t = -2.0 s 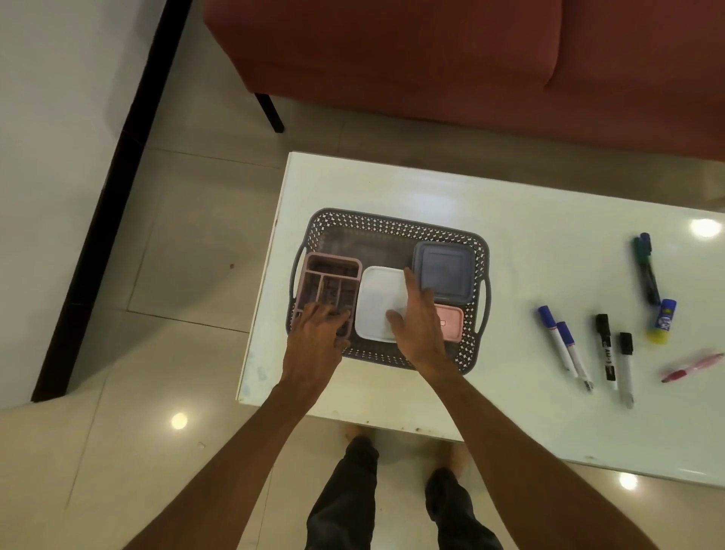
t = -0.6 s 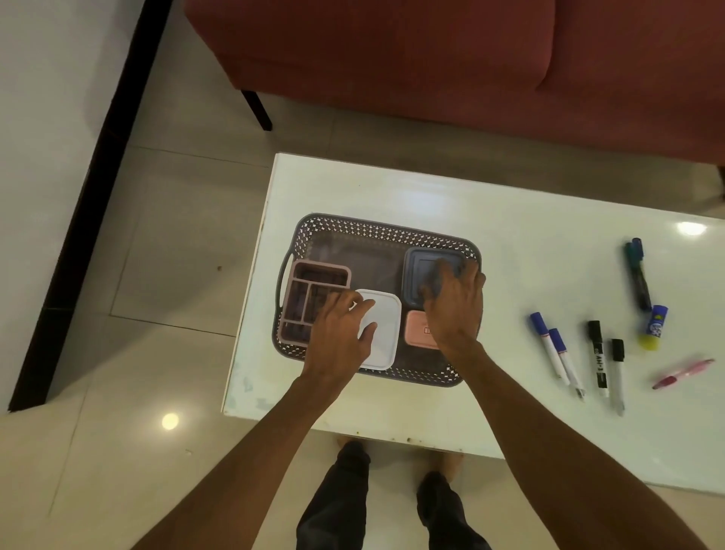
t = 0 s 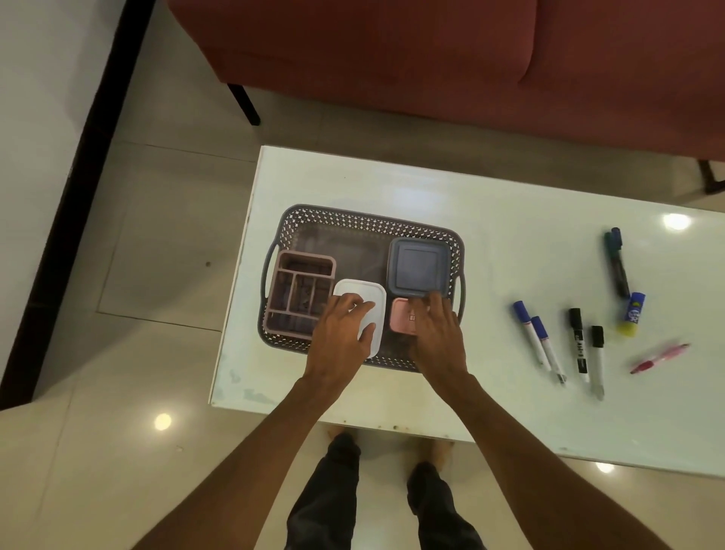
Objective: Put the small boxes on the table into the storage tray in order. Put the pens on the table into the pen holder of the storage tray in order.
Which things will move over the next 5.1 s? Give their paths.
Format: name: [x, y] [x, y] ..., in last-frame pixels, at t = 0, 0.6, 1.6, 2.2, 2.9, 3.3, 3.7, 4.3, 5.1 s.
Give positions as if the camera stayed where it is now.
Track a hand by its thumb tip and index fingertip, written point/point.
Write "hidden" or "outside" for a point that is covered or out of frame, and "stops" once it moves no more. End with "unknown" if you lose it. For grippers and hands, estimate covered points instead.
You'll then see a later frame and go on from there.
white lidded box: [359, 318] [358, 320] [358, 320] [358, 320] [356, 316] [361, 317] [387, 328] [412, 329] [412, 331]
small pink box: [409, 316] [409, 294] [314, 242] stops
left hand: [372, 324]/[365, 302] [354, 302]/[350, 281] [288, 242]/[289, 224] [319, 255]/[319, 238] [393, 347]/[365, 314] [386, 363]/[374, 330] [380, 335]/[371, 317] [390, 344]/[388, 308] [519, 353]/[532, 342]
right hand: [406, 348]/[414, 300] [403, 321]/[419, 277] [342, 251]/[337, 234] [384, 259]/[376, 235] [394, 306]/[394, 281] [389, 299]/[389, 292] [421, 342]/[427, 335] [445, 351]/[450, 333] [578, 363]/[578, 351]

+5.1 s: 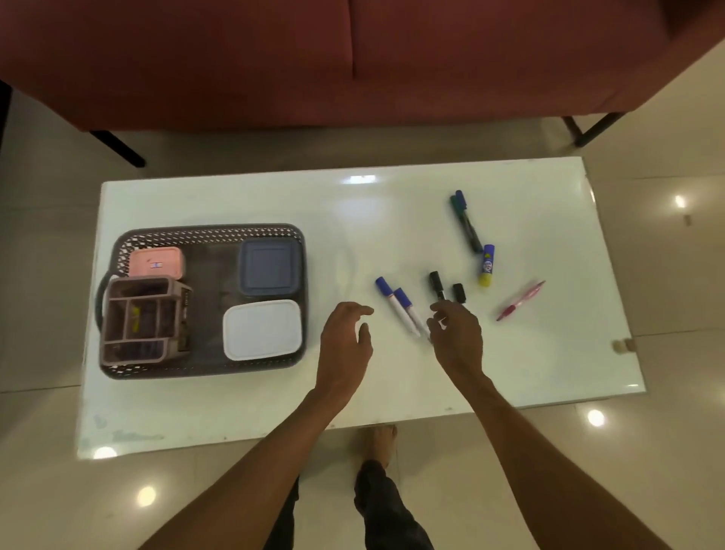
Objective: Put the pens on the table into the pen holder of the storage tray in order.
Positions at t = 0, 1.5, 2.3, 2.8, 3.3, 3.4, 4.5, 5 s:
white marker with blue cap: [397, 305] [368, 288] [64, 349] [123, 349] [131, 359] stops
white marker with blue cap: [412, 313] [402, 284] [125, 328] [148, 343] [153, 356] stops
left hand: [362, 324]/[372, 311] [377, 302]/[366, 291] [81, 357]/[65, 347] [134, 352]/[126, 340] [142, 368]/[126, 351] [141, 371]/[118, 352] [443, 310]/[435, 298] [447, 294]/[434, 291]
right hand: [432, 321]/[431, 310] [400, 295]/[405, 294] [120, 341]/[121, 328] [146, 356]/[148, 343] [146, 377]/[157, 346] [139, 379]/[156, 346] [474, 308]/[476, 298] [467, 315]/[474, 308]

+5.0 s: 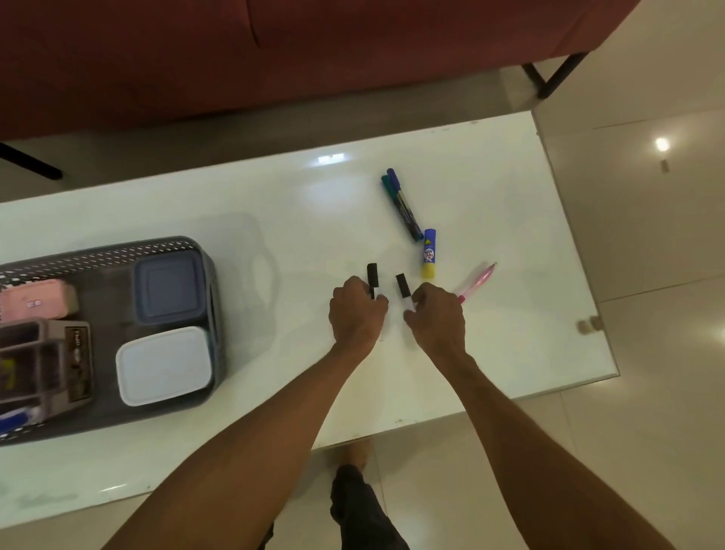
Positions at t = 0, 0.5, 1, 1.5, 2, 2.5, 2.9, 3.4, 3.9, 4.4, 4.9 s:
black-capped marker with black label: [374, 288] [148, 287] outside outside [0, 330] [26, 330] stops
white marker with black cap: [407, 297] [203, 271] outside outside [27, 324] stops
dark green pen: [399, 208] [399, 208] [399, 208] [399, 208] [399, 208] [399, 208] [399, 208] [399, 208] [399, 208] [387, 218] [271, 262]
slim blue-capped pen: [406, 202] [406, 202] [406, 202] [406, 202] [406, 202] [406, 202] [406, 202] [406, 202] [406, 202] [403, 194] [296, 216]
left hand: [380, 293]/[367, 291] [142, 288]/[138, 285] outside outside outside outside [33, 346]/[9, 327] [341, 294]/[338, 273] [401, 208]/[390, 211] [391, 215]/[380, 210] [276, 262]/[269, 251]
right hand: [408, 313]/[416, 305] [205, 282]/[208, 274] outside outside [21, 339]/[21, 320] [13, 350]/[6, 308] [131, 331]/[134, 300] [396, 285]/[402, 264] [437, 218]/[435, 210] [415, 215]/[412, 211] [302, 243]/[301, 231]

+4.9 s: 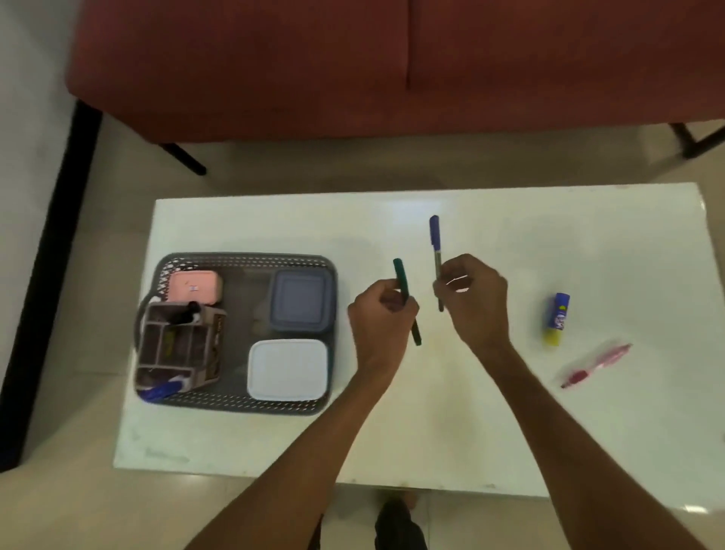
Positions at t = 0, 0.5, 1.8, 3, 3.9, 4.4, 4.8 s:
dark green pen: [407, 301] [115, 326] [118, 357] [131, 341] stops
slim blue-capped pen: [437, 261] [175, 287] [127, 326] stops
blue and yellow glue stick: [556, 319] [556, 319] [556, 319] [556, 319] [512, 305] [234, 336] [192, 346]
left hand: [412, 303]/[407, 290] [121, 325]/[109, 312] [120, 362]/[114, 348] [439, 376]/[438, 357] [452, 323]/[454, 306] [187, 361]/[181, 342] [111, 359]/[109, 344]
right hand: [438, 288]/[440, 277] [173, 322]/[166, 302] [135, 330]/[122, 320] [514, 361]/[508, 352] [509, 321]/[514, 309] [232, 355]/[230, 338] [194, 362]/[185, 353]

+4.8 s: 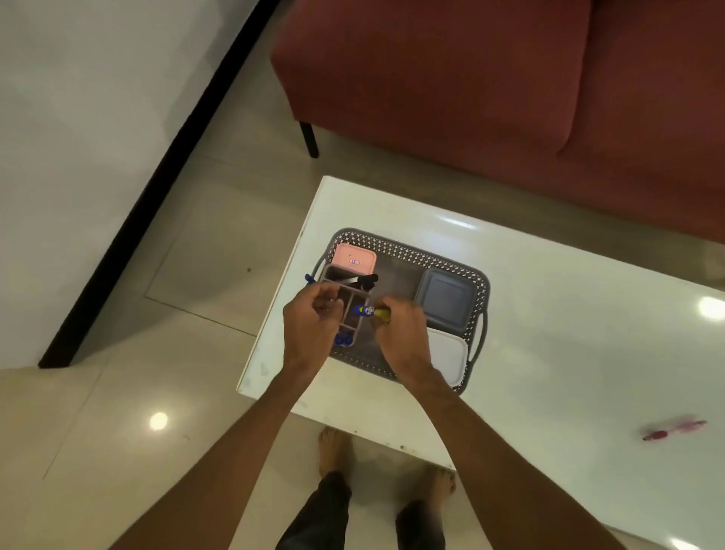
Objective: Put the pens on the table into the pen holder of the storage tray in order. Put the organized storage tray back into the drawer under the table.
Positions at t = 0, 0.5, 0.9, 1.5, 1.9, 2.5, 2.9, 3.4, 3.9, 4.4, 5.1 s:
black-capped marker with black label: [355, 280] [355, 280] [355, 280] [355, 280] [355, 280] [355, 280] [355, 280] [355, 280] [355, 280] [355, 280] [344, 292]
pink pen: [674, 430] [674, 430] [674, 430] [674, 430] [671, 431] [578, 356] [396, 280] [330, 295] [338, 291] stops
left hand: [337, 303]/[337, 290] [332, 297]/[336, 284] [380, 303]/[386, 290] [586, 376]/[598, 368] [595, 381]/[607, 377] [531, 341]/[543, 333] [358, 291]/[362, 280] [302, 302]/[304, 291] [308, 303]/[309, 293] [321, 294]/[323, 287] [308, 275]/[321, 279]
right hand: [378, 326]/[373, 316] [357, 324]/[358, 306] [415, 318]/[416, 304] [647, 402]/[653, 397] [673, 425]/[690, 436] [580, 360]/[599, 346] [390, 293]/[395, 275] [332, 305]/[331, 290] [352, 299]/[353, 295] [433, 316]/[441, 303] [471, 337]/[481, 324]

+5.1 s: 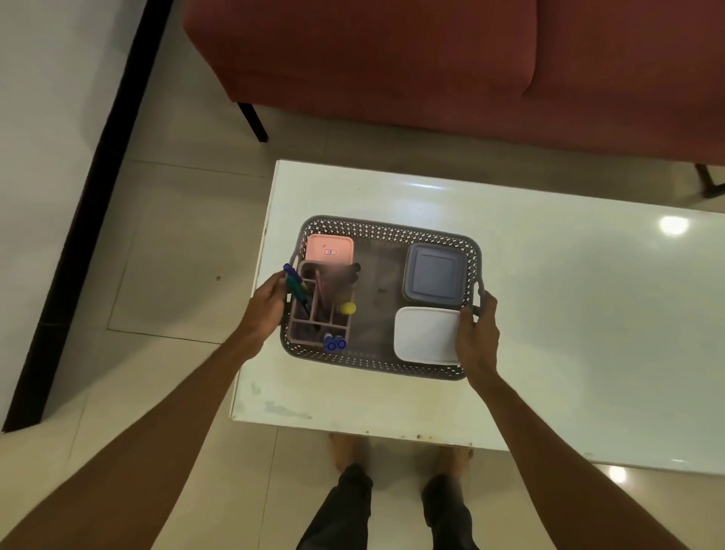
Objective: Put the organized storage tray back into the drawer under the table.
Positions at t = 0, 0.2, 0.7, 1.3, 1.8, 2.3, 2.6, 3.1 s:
gray perforated storage tray: [382, 297] [381, 298] [379, 347] outside outside [342, 442] [351, 394] [354, 362]
white lidded box: [429, 336] [430, 338] [445, 396] outside outside [377, 471] [383, 416] [387, 376]
small pink box: [330, 249] [330, 251] [308, 279] [260, 473] [272, 488] [306, 393] [320, 345] hidden
blue-gray square box: [435, 274] [435, 275] [447, 304] [417, 510] [379, 518] [383, 416] [391, 369] [393, 340]
brown divided pen holder: [322, 305] [321, 305] [300, 356] outside outside [299, 440] [313, 389] [316, 355]
white marker with blue cap: [328, 342] [329, 344] [303, 411] outside outside [304, 468] [318, 410] [323, 367]
white marker with blue cap: [340, 342] [341, 343] [317, 409] outside outside [312, 465] [326, 407] [330, 365]
black-capped marker with black label: [327, 290] [324, 296] [316, 312] [268, 525] [278, 521] [312, 414] [326, 363] hidden
white marker with black cap: [353, 271] [354, 272] [333, 312] [286, 531] [291, 526] [321, 415] [333, 365] hidden
dark green pen: [299, 295] [299, 294] [264, 346] outside outside [281, 433] [298, 378] hidden
slim blue-capped pen: [296, 278] [295, 277] [259, 327] outside [233, 540] [279, 421] [296, 368] hidden
blue and yellow glue stick: [347, 307] [347, 308] [331, 361] outside outside [316, 444] [329, 391] [334, 350]
pink pen: [321, 287] [319, 287] [293, 339] outside outside [297, 433] [312, 379] hidden
left hand: [283, 278]/[298, 279] [286, 280]/[301, 279] [243, 344]/[267, 333] outside outside/[238, 548] [272, 433]/[283, 428] [289, 382]/[297, 376] [297, 352]/[305, 345]
right hand: [471, 310]/[478, 294] [481, 315]/[474, 296] [512, 366]/[500, 337] outside outside/[414, 546] [410, 453]/[406, 434] [412, 396]/[412, 383] [412, 360]/[420, 343]

